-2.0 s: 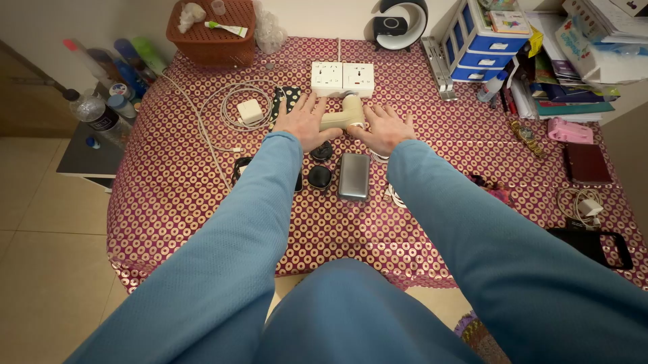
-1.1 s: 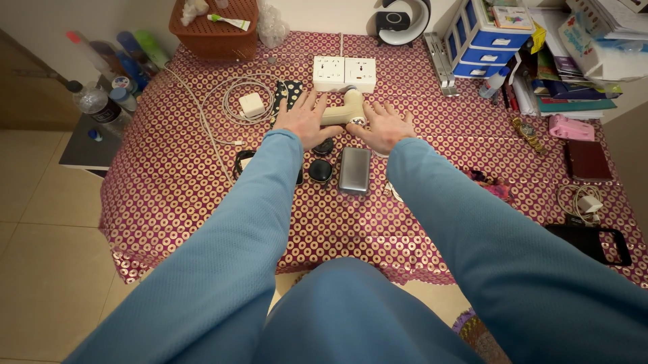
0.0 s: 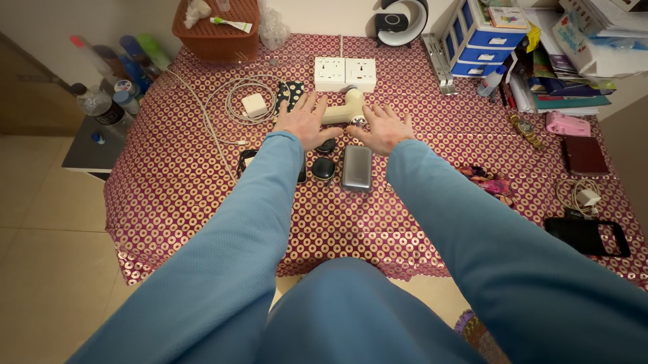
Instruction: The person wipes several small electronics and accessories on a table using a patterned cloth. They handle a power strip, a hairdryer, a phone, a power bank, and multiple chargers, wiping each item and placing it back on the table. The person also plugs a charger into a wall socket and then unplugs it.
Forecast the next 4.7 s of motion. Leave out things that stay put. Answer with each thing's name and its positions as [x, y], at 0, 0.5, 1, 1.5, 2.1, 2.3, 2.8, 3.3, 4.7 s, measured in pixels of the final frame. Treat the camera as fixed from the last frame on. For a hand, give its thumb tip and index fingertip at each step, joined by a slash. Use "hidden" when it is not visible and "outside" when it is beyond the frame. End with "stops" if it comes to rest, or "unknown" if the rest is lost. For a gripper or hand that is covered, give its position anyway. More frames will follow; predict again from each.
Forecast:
purple patterned cloth: [488, 183] [488, 183] [488, 183] [488, 183] [465, 190] [425, 134] [290, 158] [262, 149] [275, 133]
small charger with coiled black cable: [247, 161] [247, 161] [247, 161] [247, 161] [247, 161] [252, 161] [264, 162] hidden [261, 172]
left hand: [342, 131]/[323, 95] [335, 132]/[317, 94] [281, 144]/[280, 123] [269, 186]/[270, 184] [283, 188]/[279, 167] [275, 180]/[269, 153] [267, 179]/[254, 149] [257, 182]/[258, 166] [258, 141]/[257, 113]
right hand: [349, 130]/[366, 103] [343, 132]/[363, 104] [317, 154]/[330, 124] [356, 191]/[365, 190] [453, 202]/[465, 180] [434, 136]/[434, 128] [306, 171]/[293, 163] [266, 165]/[261, 150] [288, 140]/[288, 128]

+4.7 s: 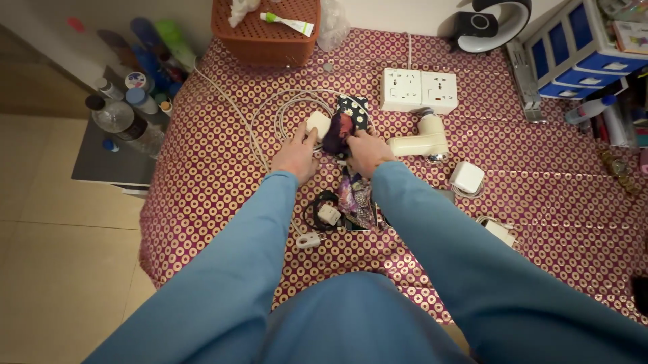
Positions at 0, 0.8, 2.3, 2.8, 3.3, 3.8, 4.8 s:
purple patterned cloth: [349, 167] [479, 181] [476, 280] [476, 280] hidden hidden hidden
white two-pin plug with cord: [308, 241] [308, 241] [200, 122] outside outside outside outside
square white charger with long looped cable: [318, 125] [309, 115] [309, 115] [309, 115] [309, 115] [309, 115] hidden
left hand: [315, 164]/[314, 129] [318, 180]/[318, 166] [206, 132]/[201, 122] outside outside outside outside
right hand: [350, 164]/[348, 148] [534, 179]/[532, 175] [226, 132]/[233, 123] outside outside outside outside

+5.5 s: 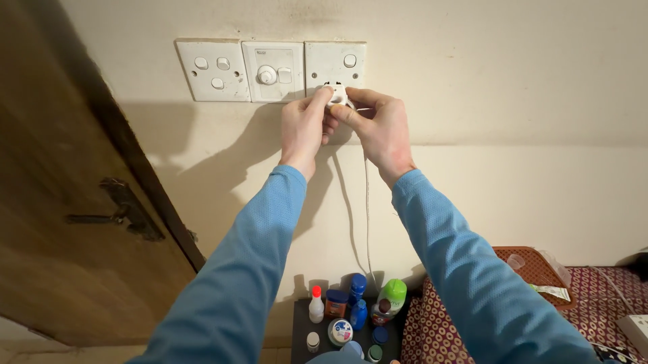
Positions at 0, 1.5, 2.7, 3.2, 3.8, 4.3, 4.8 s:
left hand: [327, 88]/[333, 114] [331, 93]/[325, 88] [341, 81]/[335, 63] [341, 79]/[334, 61] [347, 87]/[345, 69] [444, 264]/[445, 233] [501, 348]/[515, 301]
right hand: [334, 107]/[350, 91] [341, 99]/[349, 92] [354, 82]/[364, 93] [353, 81]/[365, 93] [378, 95]/[379, 98] [458, 239]/[459, 234] [528, 341]/[540, 325]

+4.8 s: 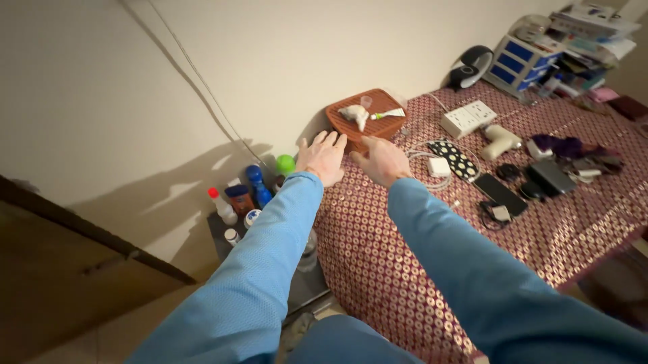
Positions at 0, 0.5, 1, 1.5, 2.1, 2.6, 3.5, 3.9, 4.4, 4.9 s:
purple patterned cloth: [575, 154] [575, 154] [575, 154] [575, 154] [575, 154] [563, 151] [617, 140] [617, 140] [622, 132] [601, 138]
cream charger with coiled white cable: [587, 175] [587, 175] [587, 175] [587, 175] [587, 175] [587, 175] [572, 169] [579, 155] [567, 154] [575, 149]
left hand: [341, 171]/[343, 134] [415, 231]/[413, 187] [536, 250]/[531, 208] [567, 209]/[559, 175] [550, 171]/[535, 146] [552, 186]/[526, 169] [556, 182]/[541, 170] [566, 164]/[545, 163] [559, 156]/[538, 155] [567, 150]/[547, 151]
right hand: [352, 155]/[361, 144] [445, 219]/[457, 197] [556, 239]/[560, 212] [579, 202]/[578, 182] [575, 157]/[569, 145] [577, 162]/[565, 152] [566, 178]/[555, 164] [569, 162]/[564, 151] [576, 148]/[574, 133] [584, 128]/[578, 130]

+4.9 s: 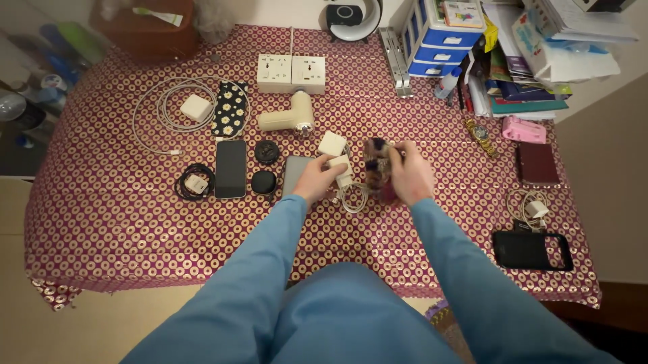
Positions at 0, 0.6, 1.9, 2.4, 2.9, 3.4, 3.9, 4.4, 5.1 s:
purple patterned cloth: [381, 170] [338, 177] [333, 190] [308, 178] [292, 182] [285, 182] [277, 185] [289, 192] [292, 195]
cream charger with coiled white cable: [341, 169] [312, 154] [308, 169] [289, 148] [280, 150] [289, 149] [284, 141] [291, 149] [290, 155]
left hand: [344, 167]/[341, 160] [316, 154]/[317, 149] [321, 151]/[317, 146] [285, 142]/[285, 130] [277, 142]/[282, 129] [280, 134]/[281, 142] [275, 126]/[281, 132] [286, 133]/[288, 143] [283, 138]/[289, 152]
right hand: [392, 152]/[397, 153] [358, 144]/[347, 151] [357, 146]/[346, 154] [342, 143]/[328, 145] [297, 154]/[298, 144] [294, 148]/[292, 148] [288, 144]/[289, 136] [306, 141]/[309, 154] [305, 155]/[296, 162]

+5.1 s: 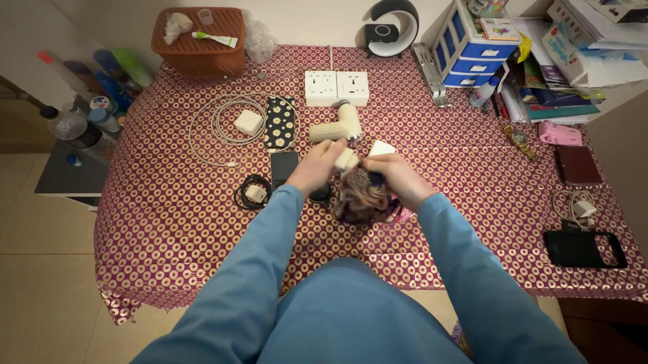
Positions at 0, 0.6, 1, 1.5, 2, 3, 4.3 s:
purple patterned cloth: [362, 196] [360, 200] [353, 199] [351, 192] [356, 187] [350, 178] [357, 182]
cream charger with coiled white cable: [346, 160] [345, 157] [338, 147] [345, 139] [350, 144] [338, 144] [347, 144]
left hand: [342, 143]/[344, 157] [340, 141]/[342, 153] [339, 135]/[337, 146] [342, 125]/[339, 128] [353, 123]/[347, 125] [338, 126]/[339, 128] [341, 126]/[347, 124]
right hand: [365, 159]/[355, 165] [365, 156]/[357, 166] [358, 160]/[361, 156] [363, 153]/[365, 151] [357, 145]/[351, 154] [353, 139]/[351, 128] [359, 132]/[355, 120]

